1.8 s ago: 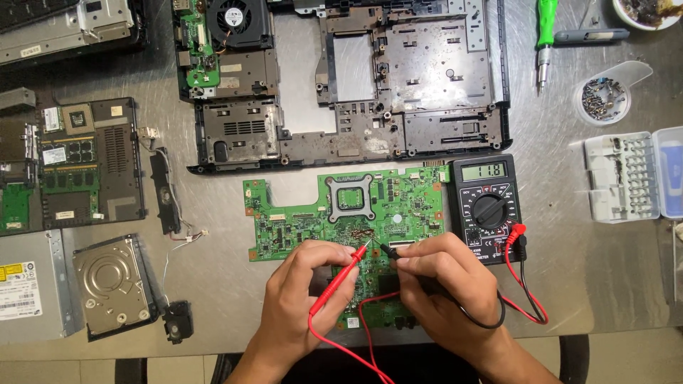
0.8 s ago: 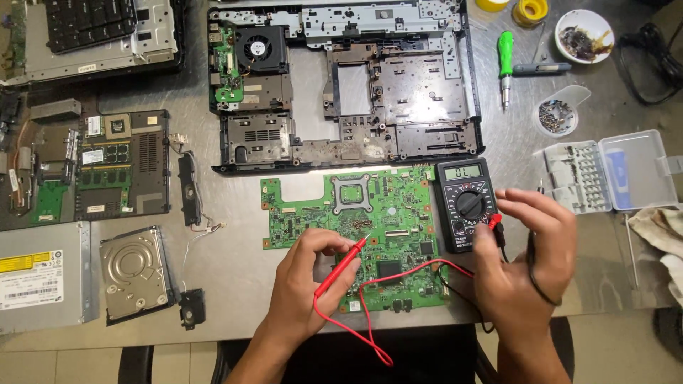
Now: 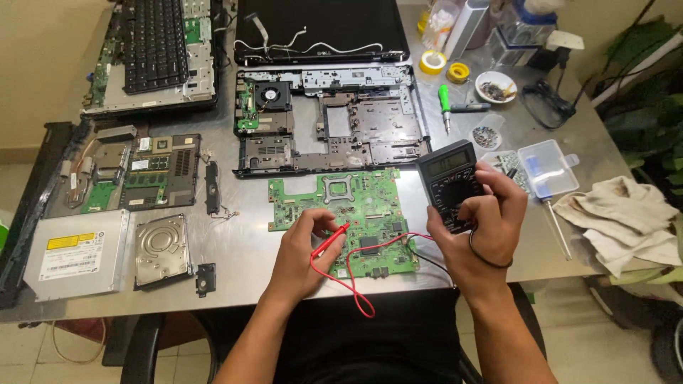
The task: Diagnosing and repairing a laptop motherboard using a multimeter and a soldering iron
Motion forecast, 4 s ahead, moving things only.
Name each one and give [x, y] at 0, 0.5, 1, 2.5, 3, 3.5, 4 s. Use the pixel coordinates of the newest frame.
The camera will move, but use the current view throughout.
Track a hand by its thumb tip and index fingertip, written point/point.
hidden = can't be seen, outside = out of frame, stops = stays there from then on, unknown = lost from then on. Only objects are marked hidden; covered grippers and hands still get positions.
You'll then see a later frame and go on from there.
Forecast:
black digital multimeter: [454, 188] [458, 228] [327, 267] [292, 268] stops
red test probe: [330, 241] [287, 234] [219, 300] [236, 313] [234, 211] [307, 179] [306, 193]
black test probe: [473, 233] [519, 272] [369, 289] [310, 296] [425, 228] [378, 186] [370, 191]
left hand: [343, 238]/[333, 221] [299, 223]/[291, 220] [226, 285]/[213, 289] [251, 298]/[236, 289] [261, 213]/[244, 191] [319, 193]/[320, 171] [315, 206]/[318, 181]
right hand: [434, 205]/[467, 221] [446, 249]/[490, 259] [327, 290]/[350, 294] [283, 280]/[276, 266] [447, 229]/[428, 226] [372, 188]/[376, 186] [358, 203]/[363, 197]

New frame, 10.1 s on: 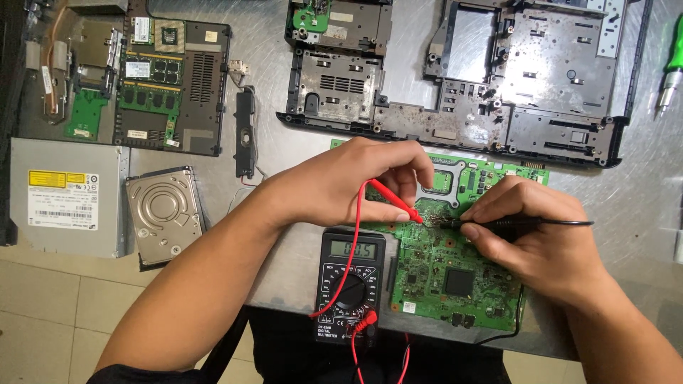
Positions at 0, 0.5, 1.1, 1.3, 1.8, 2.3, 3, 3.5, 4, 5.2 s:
black digital multimeter: [350, 287] [350, 287] [350, 287] [350, 287] [350, 287] [350, 287] [350, 287] [350, 287] [341, 300] outside
red test probe: [397, 201] [397, 200] [396, 201] [397, 201] [397, 201] [397, 206] [411, 383] outside outside outside
black test probe: [498, 223] [499, 223] [498, 223] [498, 224] [499, 225] [521, 229] [516, 329] outside outside outside
left hand: [407, 223]/[423, 191] [407, 223]/[423, 191] [407, 222]/[423, 191] [407, 222]/[423, 190] [409, 221]/[424, 191] [408, 228]/[425, 196] [472, 371]/outside outside outside/[337, 320] [509, 381]/outside
right hand: [463, 230]/[480, 226] [463, 229]/[479, 225] [463, 229]/[476, 225] [461, 230]/[475, 226] [461, 230]/[476, 225] [485, 233]/[491, 230] [476, 300]/[471, 270] outside/[405, 383] outside outside

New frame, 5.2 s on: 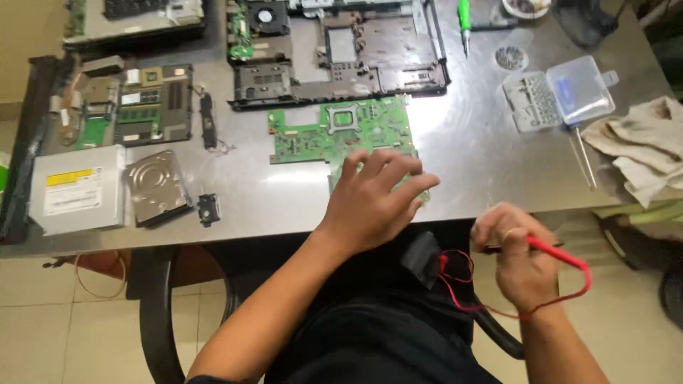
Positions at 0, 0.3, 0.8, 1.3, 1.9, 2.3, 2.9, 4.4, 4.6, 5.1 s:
black digital multimeter: [423, 259] [414, 271] [397, 274] [469, 234] [463, 133] [454, 128] stops
red test probe: [555, 252] [467, 292] [427, 280] [531, 265] [498, 131] [481, 126] [471, 126] [267, 164] [268, 165] [257, 206]
black test probe: [491, 251] [470, 285] [447, 272] [548, 253] [520, 127] [498, 119] [497, 121] [442, 201] [440, 211] [391, 275]
green laptop motherboard: [354, 144] [354, 144] [354, 144] [354, 144] [354, 144] [354, 144] [354, 144] [335, 143] [337, 142] [330, 178]
left hand: [417, 204]/[434, 187] [405, 266]/[407, 262] [392, 287]/[396, 253] [440, 250]/[425, 216] [455, 172]/[470, 104] [442, 155]/[473, 92] [467, 123]/[471, 98] [254, 160]/[261, 163] [253, 159]/[260, 165] [241, 204]/[248, 207]
right hand: [516, 225]/[495, 251] [445, 268]/[449, 285] [414, 264]/[438, 279] [502, 217]/[512, 254] [487, 118]/[500, 147] [478, 117]/[485, 131] [470, 111]/[491, 130] [399, 205]/[410, 185] [396, 214]/[410, 194] [362, 264]/[358, 255]

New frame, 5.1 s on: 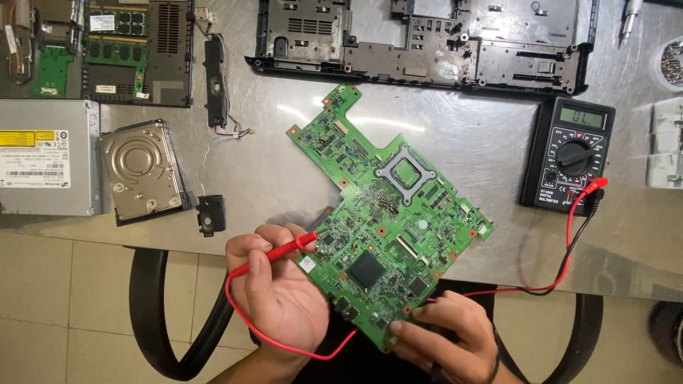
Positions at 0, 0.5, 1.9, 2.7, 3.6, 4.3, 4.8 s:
red test probe: [279, 253] [261, 271] [350, 63] [350, 69] [347, 211] [382, 198] [385, 195]
black test probe: [438, 370] [419, 373] [411, 271] [384, 233] [519, 228] [485, 202] [483, 201]
green laptop motherboard: [382, 219] [374, 228] [407, 124] [403, 125] stops
left hand: [258, 253]/[266, 250] [235, 276]/[246, 272] [353, 53]/[349, 57] [350, 60]/[348, 65] [365, 209]/[353, 203] [395, 196]/[387, 198] [395, 191]/[389, 196]
right hand: [401, 337]/[398, 321] [372, 362]/[377, 329] [374, 254]/[377, 218] [372, 204]/[365, 197] [513, 217]/[465, 206] [451, 200]/[460, 193] [448, 199]/[458, 190]

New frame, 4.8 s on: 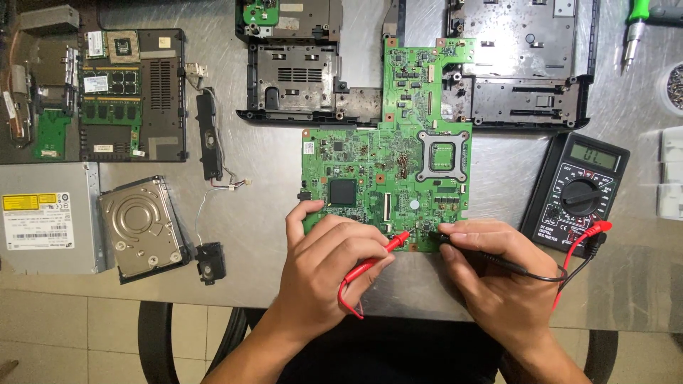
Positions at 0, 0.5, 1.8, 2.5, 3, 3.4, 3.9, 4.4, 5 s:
black digital multimeter: [577, 194] [577, 194] [577, 194] [542, 190] [521, 194] stops
black test probe: [480, 252] [482, 252] [632, 239] [535, 236] [511, 276] [462, 263] [454, 256] [454, 255] [458, 259]
right hand: [445, 248]/[454, 241] [445, 246]/[454, 240] [636, 264]/[599, 248] [518, 239]/[508, 223] [500, 281]/[488, 260] [460, 270]/[456, 260] [450, 263]/[450, 255] stops

